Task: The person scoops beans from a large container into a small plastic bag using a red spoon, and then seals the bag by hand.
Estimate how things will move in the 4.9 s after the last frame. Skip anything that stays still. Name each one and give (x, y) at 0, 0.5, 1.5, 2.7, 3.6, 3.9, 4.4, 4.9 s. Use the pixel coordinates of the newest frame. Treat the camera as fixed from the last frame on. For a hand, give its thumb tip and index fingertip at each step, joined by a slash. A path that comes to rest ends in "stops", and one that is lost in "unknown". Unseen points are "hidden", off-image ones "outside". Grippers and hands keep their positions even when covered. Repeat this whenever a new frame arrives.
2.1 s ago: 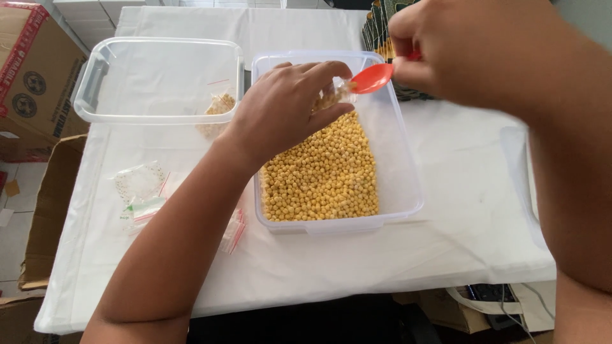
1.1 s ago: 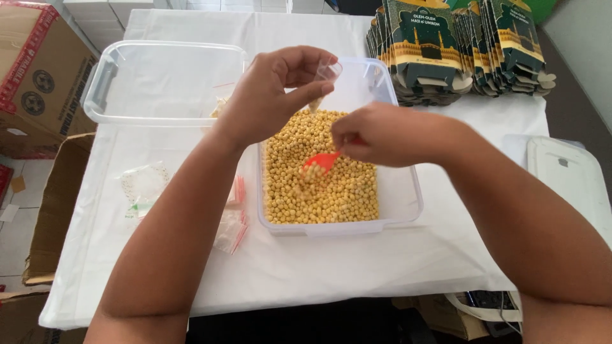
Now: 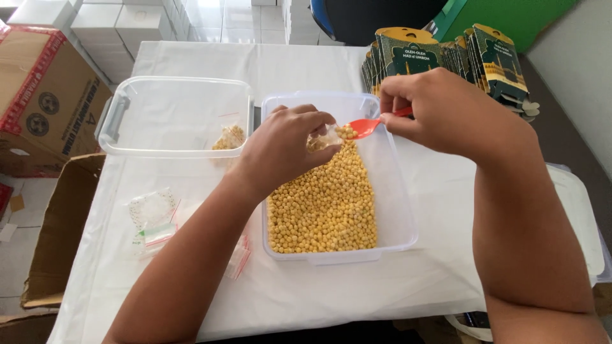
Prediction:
red plastic spoon: (377, 122) (369, 120) (323, 192) stops
small clear zip bag: (323, 140) (323, 139) (317, 145) (329, 135) (330, 137) (324, 126) (208, 79) (227, 131)
left hand: (340, 148)/(335, 129) (341, 149)/(335, 128) (334, 126)/(320, 118) (322, 119)/(323, 117) (320, 120)/(325, 122) (311, 112)/(316, 112) (218, 76)/(187, 41) (225, 91)/(190, 73)
right hand: (388, 122)/(393, 123) (382, 116)/(388, 119) (319, 143)/(326, 131) (338, 116)/(338, 122) (332, 123)/(335, 130) (341, 113)/(342, 119) (316, 128)/(326, 129) (314, 148)/(324, 146)

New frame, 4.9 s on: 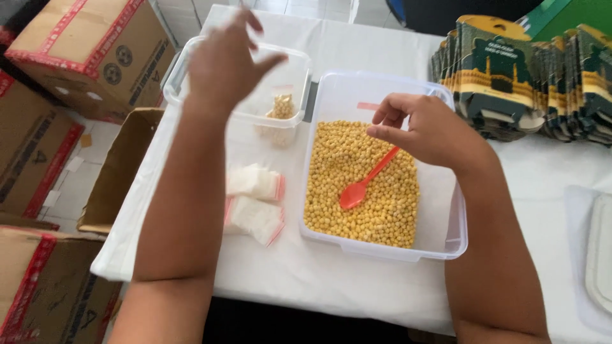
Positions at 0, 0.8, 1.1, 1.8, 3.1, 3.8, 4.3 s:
small clear zip bag: hidden hidden (248, 232) (365, 111) (387, 116) (389, 118) (395, 107)
left hand: (289, 58)/(259, 34) (250, 242)/(257, 223) (249, 235)/(239, 238) (355, 99)/(368, 104) (385, 109)/(369, 117) (376, 117)/(367, 121) (397, 121)/(409, 84)
right hand: (369, 131)/(379, 132) (368, 132)/(378, 135) (370, 131)/(380, 136) (397, 127)/(395, 114) (390, 113)/(393, 124) (399, 121)/(407, 129) (402, 110)/(418, 93)

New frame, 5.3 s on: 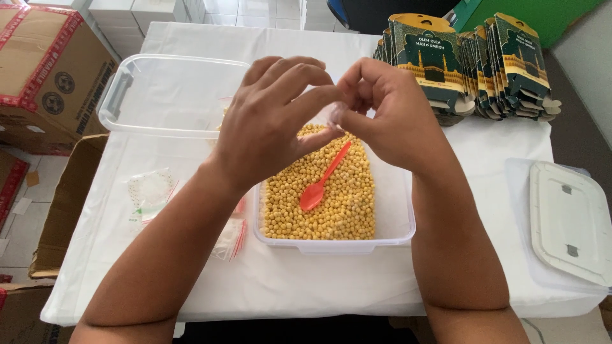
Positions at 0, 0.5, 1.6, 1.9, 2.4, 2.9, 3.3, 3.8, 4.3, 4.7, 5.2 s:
red plastic spoon: (322, 181) (322, 181) (306, 163) (307, 167) (318, 169) (305, 184) (325, 172) (387, 126) (379, 109) (382, 106) (330, 180)
small clear zip bag: (330, 115) (342, 119) (315, 98) (315, 97) (315, 101) (318, 107) (316, 105) (318, 116) (318, 126) (323, 129) (320, 105)
left hand: (348, 116)/(337, 98) (350, 123)/(346, 105) (330, 110)/(319, 85) (331, 111)/(319, 84) (329, 113)/(319, 87) (329, 121)/(323, 93) (327, 119)/(323, 91) (334, 130)/(325, 105) (342, 140)/(334, 115) (341, 143)/(336, 120) (328, 115)/(323, 90)
right hand: (334, 115)/(342, 105) (327, 111)/(349, 114) (318, 160)/(330, 159) (325, 169)/(324, 170) (338, 158)/(338, 169) (310, 174)/(311, 181) (339, 164)/(335, 162) (402, 123)/(406, 130) (394, 100)/(400, 107) (396, 99)/(408, 104) (339, 166)/(347, 174)

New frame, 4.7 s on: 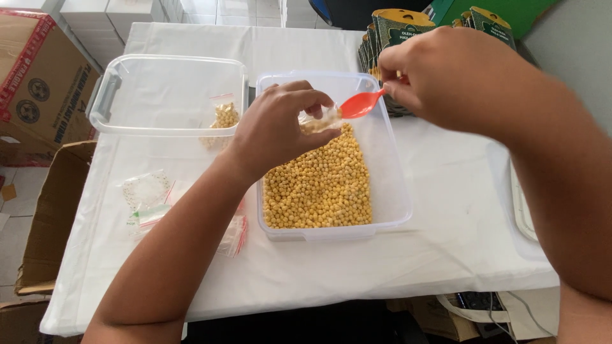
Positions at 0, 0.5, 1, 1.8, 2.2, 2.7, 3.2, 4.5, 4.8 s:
red plastic spoon: (378, 95) (329, 170) (339, 156) (384, 96) (386, 93) (381, 113) (330, 164) (387, 88) (378, 91)
small clear zip bag: (320, 120) (316, 97) (314, 89) (322, 114) (325, 116) (322, 107) (318, 97) (320, 112) (321, 113)
left hand: (339, 133)/(332, 111) (325, 106)/(318, 82) (328, 99)/(316, 79) (342, 126)/(329, 103) (344, 128)/(330, 104) (332, 107)/(323, 91) (328, 96)/(318, 82) (340, 124)/(324, 99) (339, 124)/(322, 98)
right hand: (389, 88)/(400, 93) (336, 157)/(343, 164) (351, 151)/(361, 160) (398, 91)/(403, 90) (401, 87)/(409, 92) (401, 104)/(412, 118) (339, 159)/(348, 165) (402, 84)/(407, 82) (392, 87)/(396, 88)

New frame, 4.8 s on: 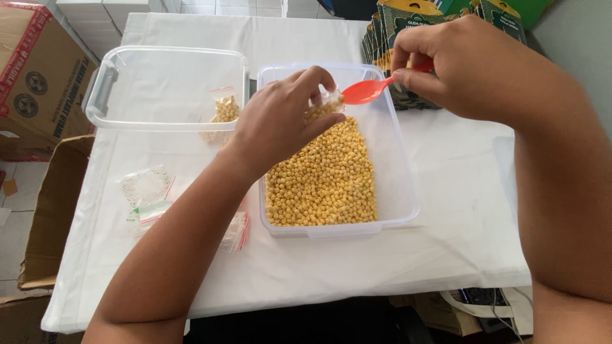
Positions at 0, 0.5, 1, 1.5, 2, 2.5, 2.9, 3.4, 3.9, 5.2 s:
red plastic spoon: (384, 83) (348, 154) (326, 169) stops
small clear zip bag: (324, 107) (325, 107) (323, 101) (329, 98) (330, 103) (329, 109) (321, 104) (316, 95) (192, 88) hidden
left hand: (344, 119)/(326, 91) (341, 109)/(319, 93) (334, 85)/(316, 87) (322, 76)/(316, 88) (327, 81)/(317, 93) (328, 84)/(314, 98) (314, 80)/(306, 92) (326, 109)/(316, 81) (196, 83)/(188, 53) (225, 103)/(210, 72)
right hand: (399, 79)/(403, 81) (354, 152)/(359, 155) (318, 110)/(327, 104) (339, 76)/(345, 84) (331, 81)/(336, 89) (329, 85)/(336, 91) (335, 83)/(339, 88) (329, 72)/(333, 82) (311, 115)/(321, 118) (315, 108)/(321, 110)

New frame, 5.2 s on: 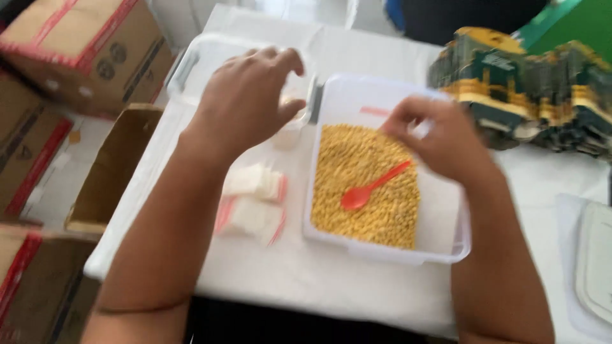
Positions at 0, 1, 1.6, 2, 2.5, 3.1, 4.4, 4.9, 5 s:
small clear zip bag: hidden (279, 184) (405, 119) (408, 128) (405, 141) (416, 119) (426, 121) (423, 127) (421, 133)
left hand: (302, 106)/(296, 75) (288, 179)/(292, 181) (411, 113)/(405, 121) (417, 129)/(386, 136) (419, 130)/(392, 147) (428, 122)/(398, 127) (428, 136)/(441, 107) (432, 140)/(442, 109) (443, 131)/(447, 115)
right hand: (385, 129)/(390, 132) (407, 135)/(417, 137) (404, 125)/(406, 127) (408, 128)/(405, 128) (398, 143)/(408, 147) (410, 123)/(414, 128) (433, 115)/(439, 127) (419, 117)/(443, 95) (429, 125)/(439, 97)

